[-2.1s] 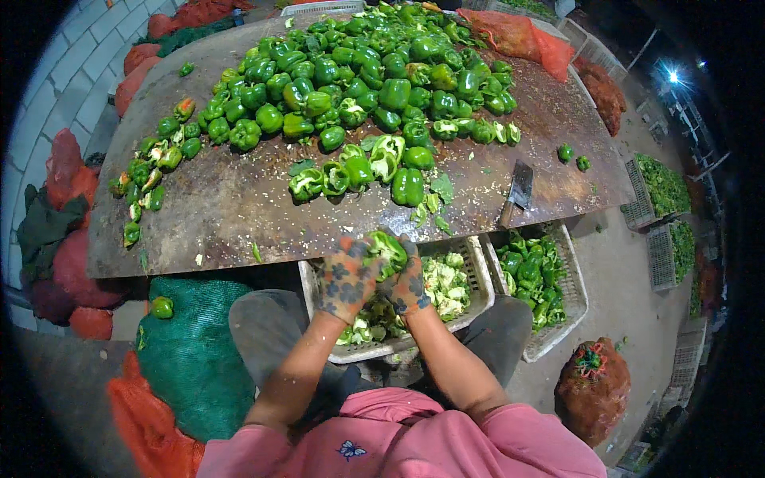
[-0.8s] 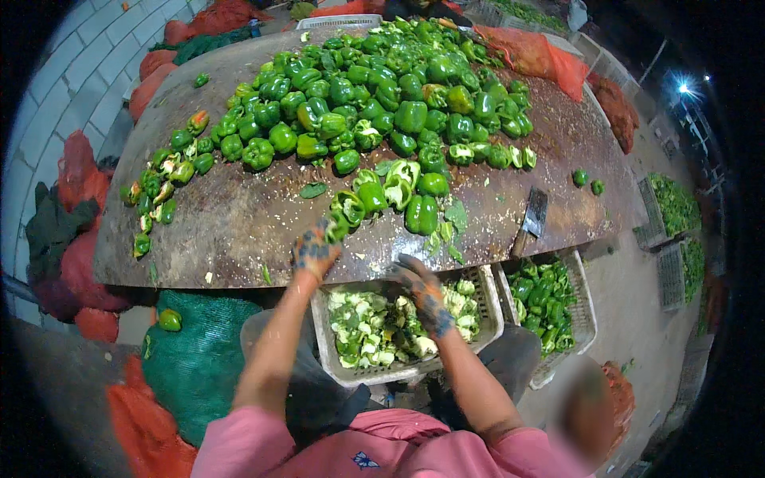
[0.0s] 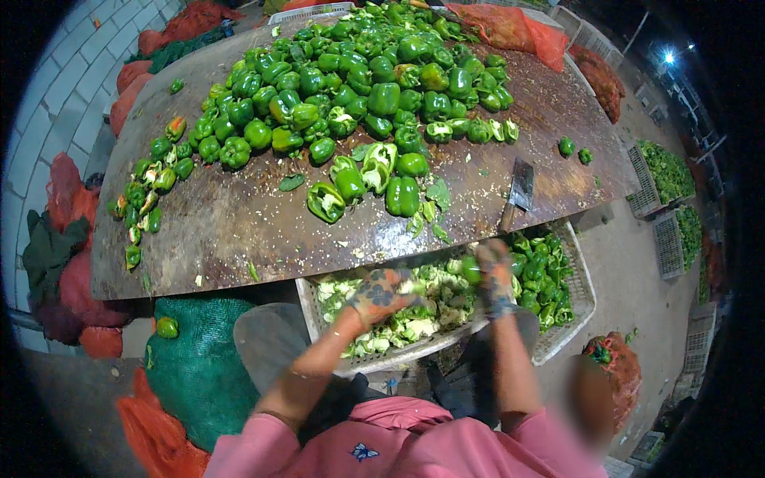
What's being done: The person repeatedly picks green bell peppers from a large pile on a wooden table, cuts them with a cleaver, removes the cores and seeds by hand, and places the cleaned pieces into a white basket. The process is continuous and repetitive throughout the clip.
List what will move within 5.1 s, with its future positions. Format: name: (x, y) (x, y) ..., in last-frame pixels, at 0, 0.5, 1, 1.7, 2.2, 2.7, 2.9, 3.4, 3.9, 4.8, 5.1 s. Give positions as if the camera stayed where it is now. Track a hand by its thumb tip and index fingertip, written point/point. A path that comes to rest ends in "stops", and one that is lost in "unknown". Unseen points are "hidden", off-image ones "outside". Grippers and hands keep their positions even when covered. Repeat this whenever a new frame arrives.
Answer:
green pepper half: (325, 202) (377, 246) (467, 267) hidden hidden hidden hidden hidden hidden hidden hidden
green pepper half: (348, 179) (348, 179) (348, 179) (388, 259) (410, 299) hidden hidden hidden hidden hidden hidden
green pepper half: (375, 177) (375, 177) (375, 177) (375, 177) (375, 177) (344, 171) (348, 177) (406, 266) (526, 252) hidden hidden
green pepper half: hidden hidden hidden (378, 183) (378, 183) (378, 183) (378, 183) (378, 183) (378, 183) (413, 261) (431, 294)
left hand: (421, 297)/(408, 284) (375, 270)/(364, 248) (430, 290)/(424, 272) (384, 272)/(377, 253) (415, 309)/(412, 293) (354, 200)/(340, 177) (347, 192)/(343, 174) (398, 291)/(393, 271) (412, 287)/(402, 258) (408, 292)/(396, 277) (422, 323)/(427, 309)
right hand: (475, 257)/(479, 248) (382, 263)/(380, 240) (448, 273)/(452, 256) (392, 250)/(387, 230) (410, 282)/(401, 273) (518, 247)/(529, 240) (432, 245)/(435, 237) (388, 277)/(385, 247) (505, 255)/(519, 238) (400, 284)/(392, 256) (426, 314)/(413, 302)

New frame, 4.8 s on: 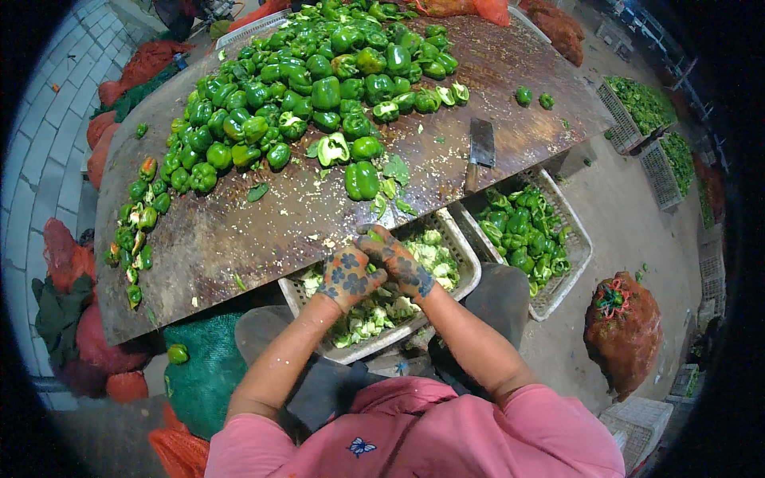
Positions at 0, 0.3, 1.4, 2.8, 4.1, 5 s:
green pepper half: (374, 238) (393, 265) hidden hidden hidden hidden
large green pepper half: (361, 180) (361, 180) (391, 230) (502, 213) hidden hidden
green pepper half: (366, 148) (366, 148) (366, 148) (366, 148) (372, 148) (422, 201)
left hand: (383, 270)/(370, 258) (399, 297)/(403, 283) (398, 261)/(390, 229) (409, 265)/(404, 245) (370, 161)/(361, 137) (420, 210)/(418, 192)
right hand: (374, 264)/(360, 238) (402, 288)/(387, 278) (403, 237)/(387, 223) (489, 211)/(503, 195) (463, 192)/(471, 176) (427, 191)/(417, 186)

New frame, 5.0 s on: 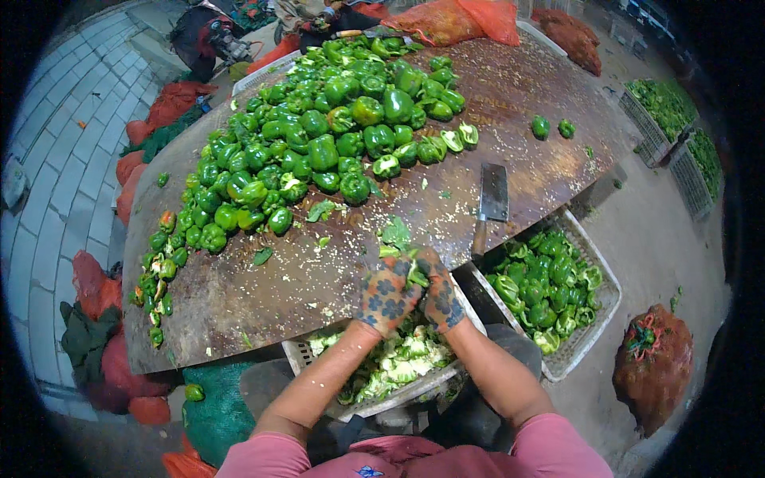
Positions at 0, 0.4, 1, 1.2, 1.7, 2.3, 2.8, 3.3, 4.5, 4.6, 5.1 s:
green pepper half: (416, 272) (421, 284) (437, 281) hidden hidden hidden hidden hidden hidden hidden hidden
green pepper half: (293, 186) (293, 186) (293, 186) (293, 186) (353, 227) (427, 247) (453, 230) hidden hidden hidden hidden
green pepper half: (406, 154) (406, 154) (406, 154) (406, 154) (406, 154) (406, 154) (406, 154) (406, 154) (407, 155) (401, 158) (447, 255)
left hand: (413, 283)/(411, 264) (405, 281)/(414, 272) (418, 275)/(402, 267) (384, 291)/(376, 260) (362, 246)/(352, 227) (420, 264)/(417, 248) (435, 245)/(433, 235) (391, 180)/(382, 165) (410, 189)/(403, 178) (401, 171)/(395, 161) (439, 264)/(438, 256)
right hand: (423, 260)/(413, 254) (427, 259)/(410, 252) (440, 257)/(443, 242) (513, 255)/(525, 239) (402, 256)/(396, 242) (435, 241)/(426, 237) (449, 229)/(463, 213) (465, 232)/(473, 219) (501, 244)/(508, 232) (474, 242)/(475, 227) (439, 250)/(433, 237)

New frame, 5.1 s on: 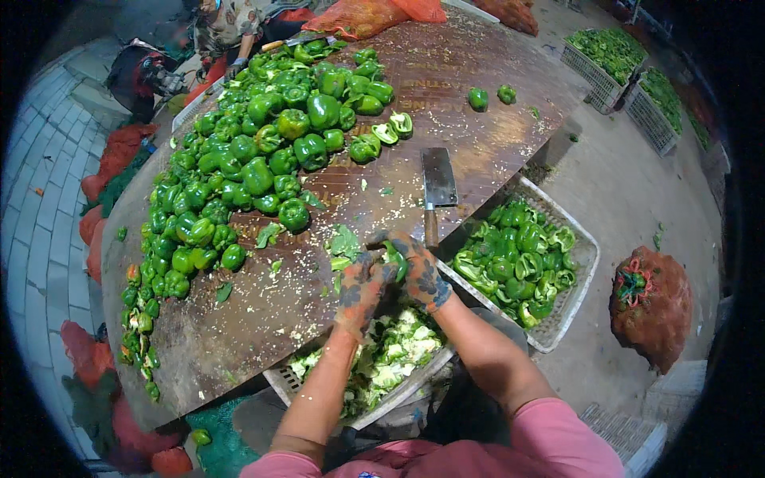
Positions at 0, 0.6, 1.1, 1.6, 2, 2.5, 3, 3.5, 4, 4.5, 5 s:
green pepper half: (365, 147) (365, 147) (388, 234) (371, 264) (378, 275) (378, 264) hidden hidden hidden hidden hidden
green pepper half: (385, 134) (385, 134) (385, 134) (385, 134) (385, 134) (385, 134) (385, 134) (385, 134) (378, 188) (423, 260) hidden
left hand: (390, 267)/(388, 258) (373, 200)/(365, 176) (385, 243)/(376, 221) (373, 285)/(358, 257) (383, 298)/(378, 275) (384, 279)/(371, 269) (379, 158)/(367, 136) (405, 164)/(403, 149) (383, 189)/(379, 194) (418, 277)/(413, 265) (413, 270)/(403, 248)
right hand: (388, 252)/(380, 239) (443, 236)/(451, 218) (397, 230)/(386, 212) (374, 244)/(349, 245) (384, 261)/(360, 257) (388, 243)/(379, 240) (432, 236)/(435, 223) (492, 207)/(497, 194) (429, 214)/(429, 199) (422, 218)/(409, 216) (490, 224)/(497, 213)

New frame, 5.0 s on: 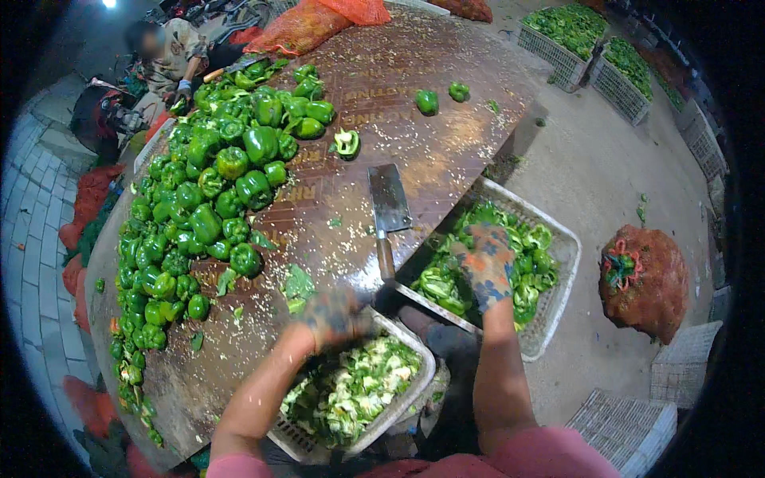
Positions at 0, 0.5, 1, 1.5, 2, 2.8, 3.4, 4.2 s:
green pepper half: (345, 143) (347, 170) (346, 314) (400, 307) (432, 244) hidden hidden hidden
left hand: (369, 306)/(356, 283) (344, 181)/(336, 176) (354, 338)/(346, 308) (377, 337)/(359, 327) (386, 384)/(383, 368) (381, 432)/(378, 418) (426, 448)/(423, 448) (401, 417)/(404, 414)
right hand: (446, 244)/(454, 231) (383, 246)/(394, 218) (346, 298)/(330, 287) (417, 286)/(404, 273) (437, 239)/(456, 234) (500, 327)/(499, 312) (366, 328)/(361, 316) (394, 223)/(394, 207)

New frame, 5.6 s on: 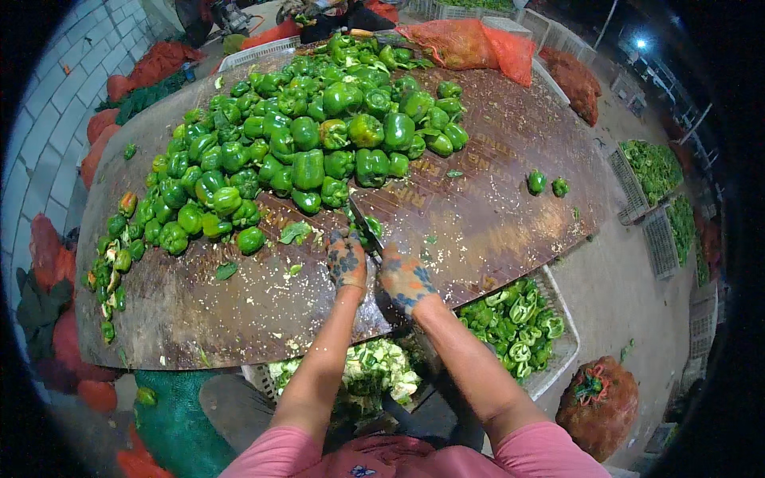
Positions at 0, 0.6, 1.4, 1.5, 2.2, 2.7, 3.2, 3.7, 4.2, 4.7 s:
cleaver with wooden handle: (365, 231) (426, 225) (414, 237) (418, 234) (405, 223) (388, 240) (381, 232) (348, 223) (413, 193) (377, 225)
green bell pepper: (368, 228) (401, 218) (401, 218) (401, 218) (401, 218) (401, 218) (401, 218) (401, 218) hidden hidden
large green bell pepper: (399, 130) (399, 130) (393, 253) (398, 253) (378, 246) (386, 244) (343, 289) (343, 289) (343, 289) (404, 243)
large green pepper half: hidden hidden hidden hidden hidden hidden (418, 232) (450, 226) stops
small green bell pepper: (336, 191) (336, 191) (336, 191) (336, 191) (336, 191) (336, 191) (332, 244) (335, 246) (388, 220) (388, 220)
green bell pepper: (307, 168) (307, 168) (307, 168) (307, 168) (307, 168) (307, 168) (307, 168) (307, 168) (306, 168) (338, 253)
left hand: (351, 239)/(349, 239) (366, 179)/(371, 151) (372, 268)/(372, 244) (379, 271)/(376, 250) (372, 238)/(363, 232) (374, 240)/(368, 240) (337, 246)/(331, 231) (343, 247)/(336, 244) (340, 189)/(322, 163) (346, 263)/(328, 235)
right hand: (387, 265)/(389, 258) (423, 250)/(428, 250) (423, 267)/(425, 263) (422, 267)/(423, 260) (415, 250)/(418, 246) (405, 270)/(409, 262) (402, 262)/(403, 252) (367, 245)/(368, 239) (413, 234)/(413, 233) (392, 256)/(401, 256)

